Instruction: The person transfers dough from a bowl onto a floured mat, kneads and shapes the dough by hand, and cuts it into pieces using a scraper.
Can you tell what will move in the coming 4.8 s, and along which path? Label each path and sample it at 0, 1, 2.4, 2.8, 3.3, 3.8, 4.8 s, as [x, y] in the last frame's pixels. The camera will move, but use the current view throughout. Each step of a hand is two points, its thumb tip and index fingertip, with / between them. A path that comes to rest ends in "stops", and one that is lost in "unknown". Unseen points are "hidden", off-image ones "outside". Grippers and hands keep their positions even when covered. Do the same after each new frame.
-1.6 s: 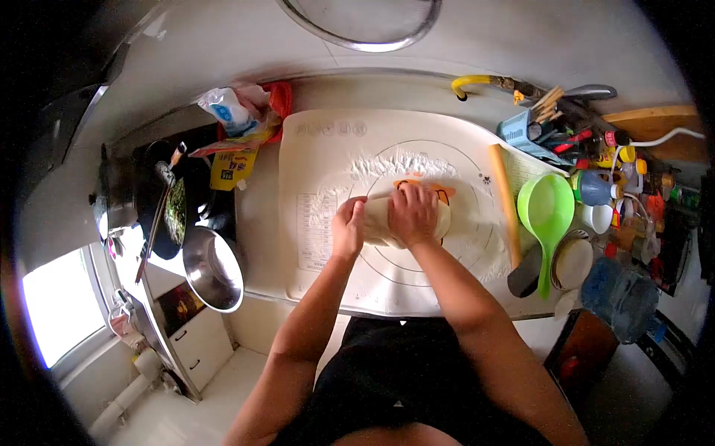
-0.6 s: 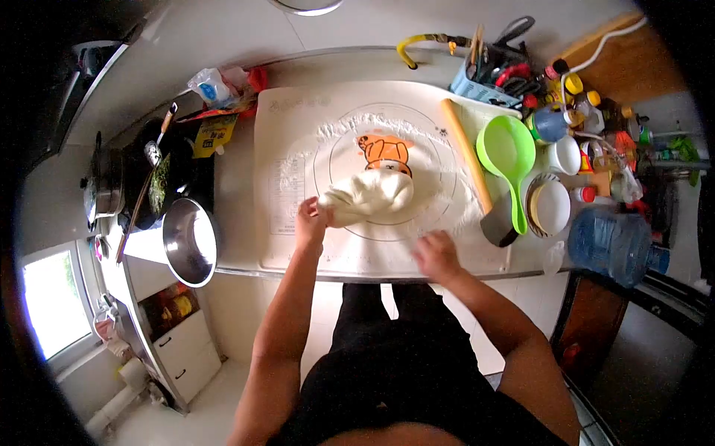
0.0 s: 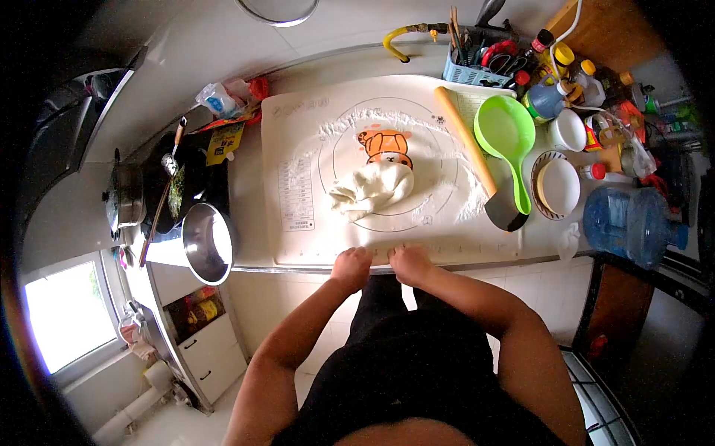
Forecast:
white dough: [372, 190] [372, 190] [359, 190] [376, 205] [367, 170] [366, 202] [372, 198]
left hand: [364, 266]/[365, 259] [332, 225]/[323, 222] [348, 168]/[343, 169] [378, 194]/[373, 189] [355, 135]/[356, 140] [354, 194]/[350, 194] [378, 193]/[372, 180]
right hand: [397, 262]/[398, 260] [401, 154]/[416, 159] [346, 146]/[362, 162] [379, 189]/[379, 183] [360, 130]/[367, 133] [372, 194]/[374, 187] [384, 197]/[384, 185]

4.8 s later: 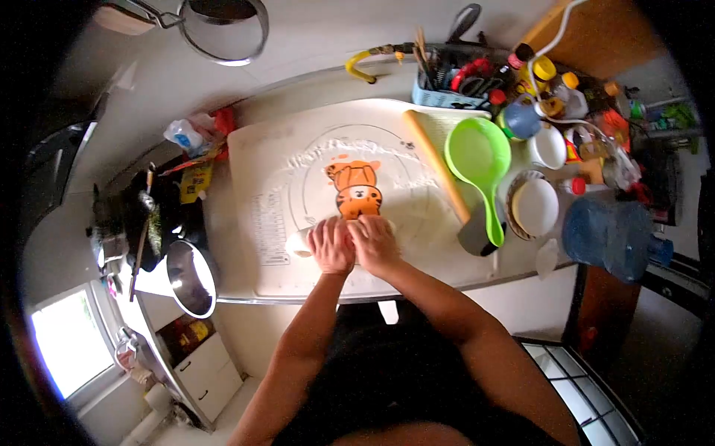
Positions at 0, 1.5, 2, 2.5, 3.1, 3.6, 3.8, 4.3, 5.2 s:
white dough: [341, 237] [344, 215] [343, 232] [345, 235] [335, 243] [323, 245] [320, 244] [329, 241] [318, 252]
gray dough scraper: [477, 234] [477, 234] [483, 232] [495, 260] [371, 233] [347, 222] [349, 219] [348, 220] [316, 245]
left hand: [347, 230]/[341, 218] [340, 205]/[334, 197] [352, 234]/[342, 211] [348, 248]/[342, 221] [333, 258]/[325, 231] [316, 266]/[303, 235] [311, 269]/[300, 236] [311, 267]/[299, 238] [319, 268]/[302, 245]
right hand: [353, 236]/[351, 224] [487, 248]/[479, 259] [493, 236]/[492, 250] [503, 278]/[502, 274] [380, 260]/[389, 252] [359, 239]/[364, 226] [359, 233]/[364, 217] [355, 231]/[356, 212] [322, 261]/[322, 246]

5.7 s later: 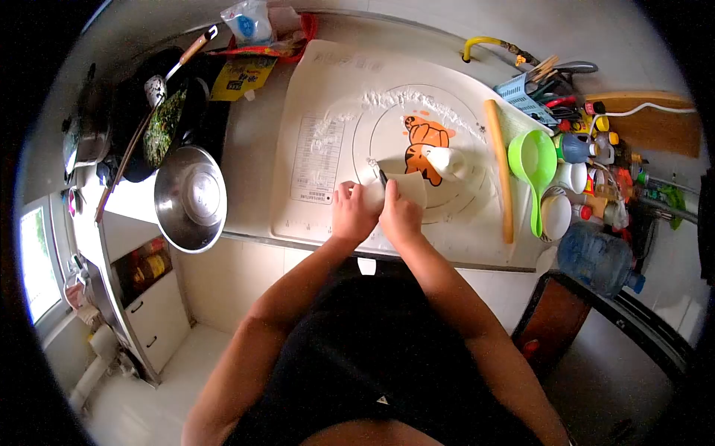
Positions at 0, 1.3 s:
white dough: [366, 196] [310, 191]
gray dough scraper: [381, 181] [455, 218]
left hand: [375, 208]/[365, 187] [324, 194]/[304, 183]
right hand: [388, 198]/[391, 185] [444, 174]/[455, 150]

